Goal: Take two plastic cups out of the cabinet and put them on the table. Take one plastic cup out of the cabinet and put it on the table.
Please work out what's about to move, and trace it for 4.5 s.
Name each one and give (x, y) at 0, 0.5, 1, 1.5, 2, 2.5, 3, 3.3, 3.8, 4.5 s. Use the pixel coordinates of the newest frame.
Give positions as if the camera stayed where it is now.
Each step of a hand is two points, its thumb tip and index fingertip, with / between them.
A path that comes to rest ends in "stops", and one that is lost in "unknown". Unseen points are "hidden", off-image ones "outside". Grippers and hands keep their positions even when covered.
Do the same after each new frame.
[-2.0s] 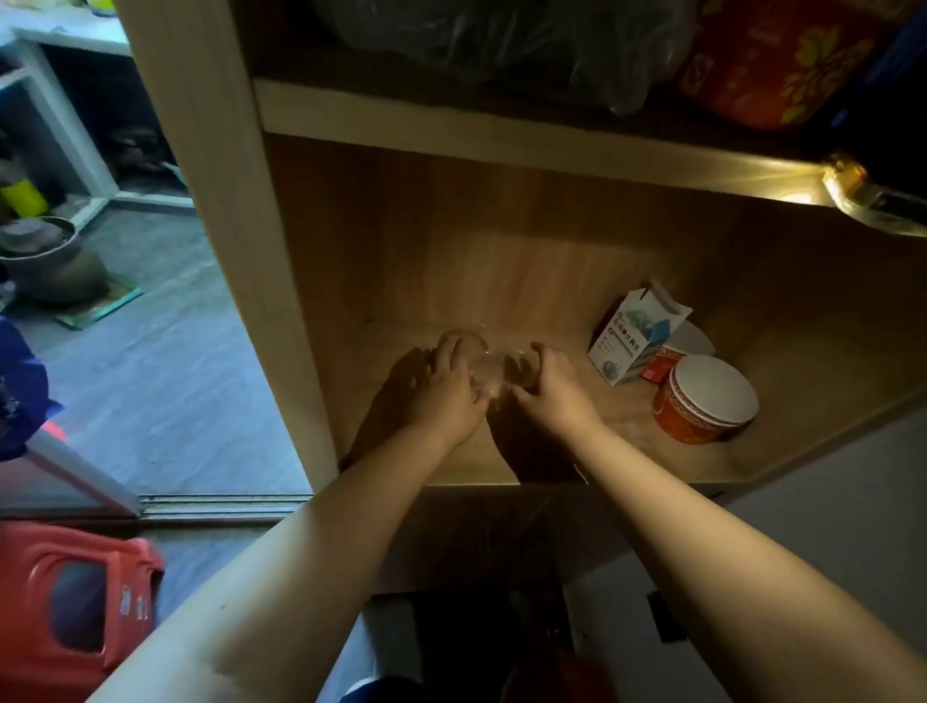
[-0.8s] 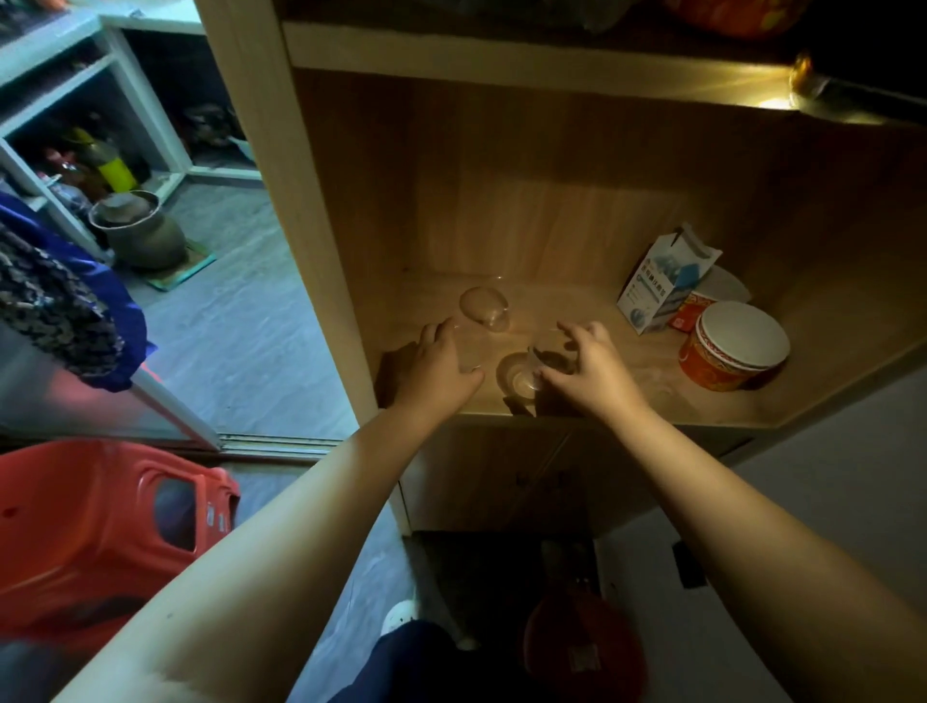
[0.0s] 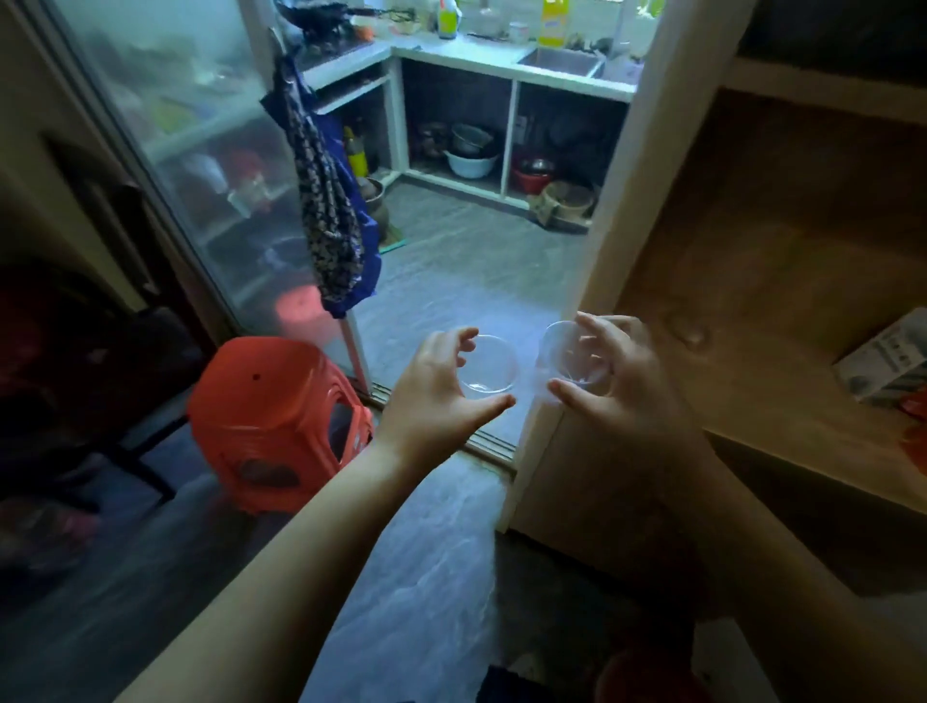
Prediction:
clear plastic cup: (487, 368) outside outside outside outside outside outside outside outside outside
clear plastic cup: (571, 359) outside outside outside outside outside outside stops
left hand: (514, 399)/(480, 330) outside outside outside outside outside outside outside outside outside
right hand: (548, 387)/(573, 320) outside outside outside outside outside outside outside outside outside

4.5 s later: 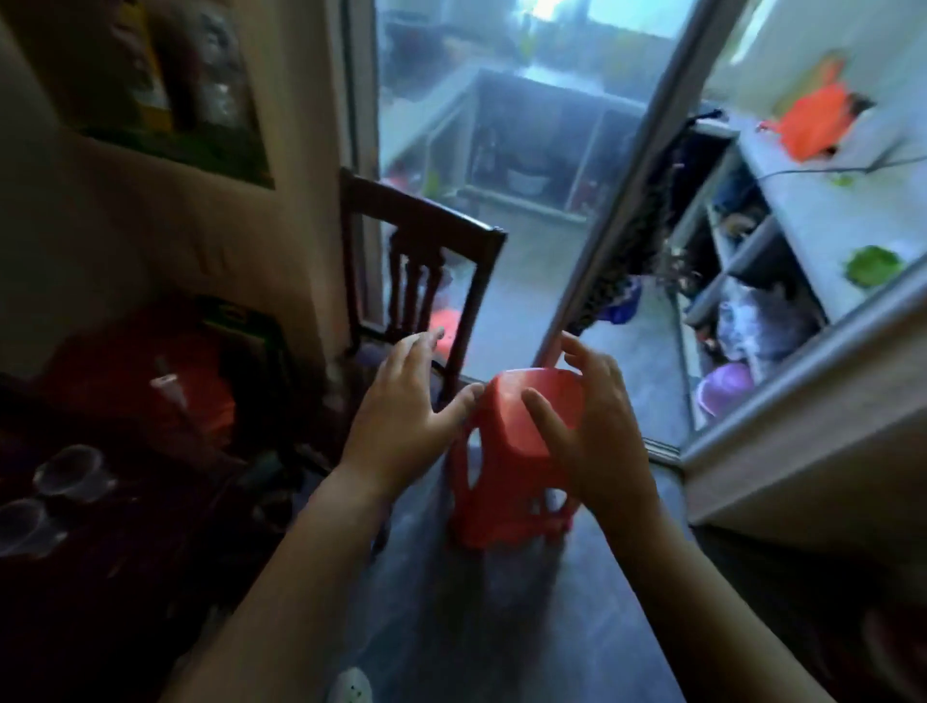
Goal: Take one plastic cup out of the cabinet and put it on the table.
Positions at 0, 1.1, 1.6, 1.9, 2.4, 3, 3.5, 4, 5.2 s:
left hand: (478, 385)/(441, 325) outside outside outside outside outside outside outside outside
right hand: (524, 390)/(560, 338) outside outside outside outside outside outside outside outside

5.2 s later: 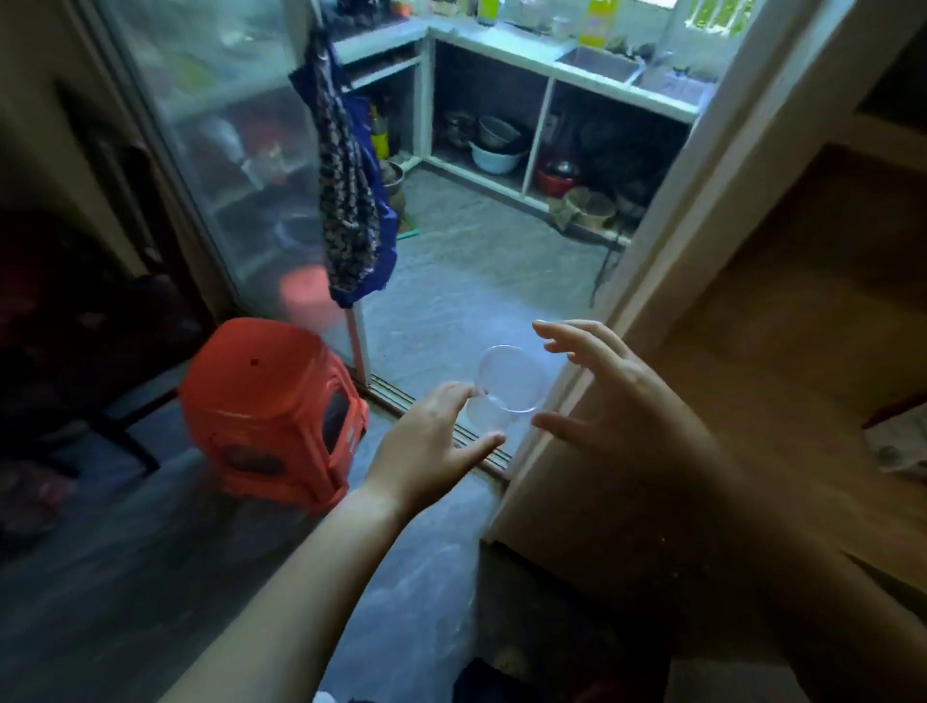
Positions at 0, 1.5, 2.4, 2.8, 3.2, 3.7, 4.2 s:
clear plastic cup: (504, 388) outside outside outside outside outside outside
left hand: (501, 431)/(485, 392) outside outside outside outside outside outside
right hand: (530, 419)/(537, 327) outside outside outside outside outside outside

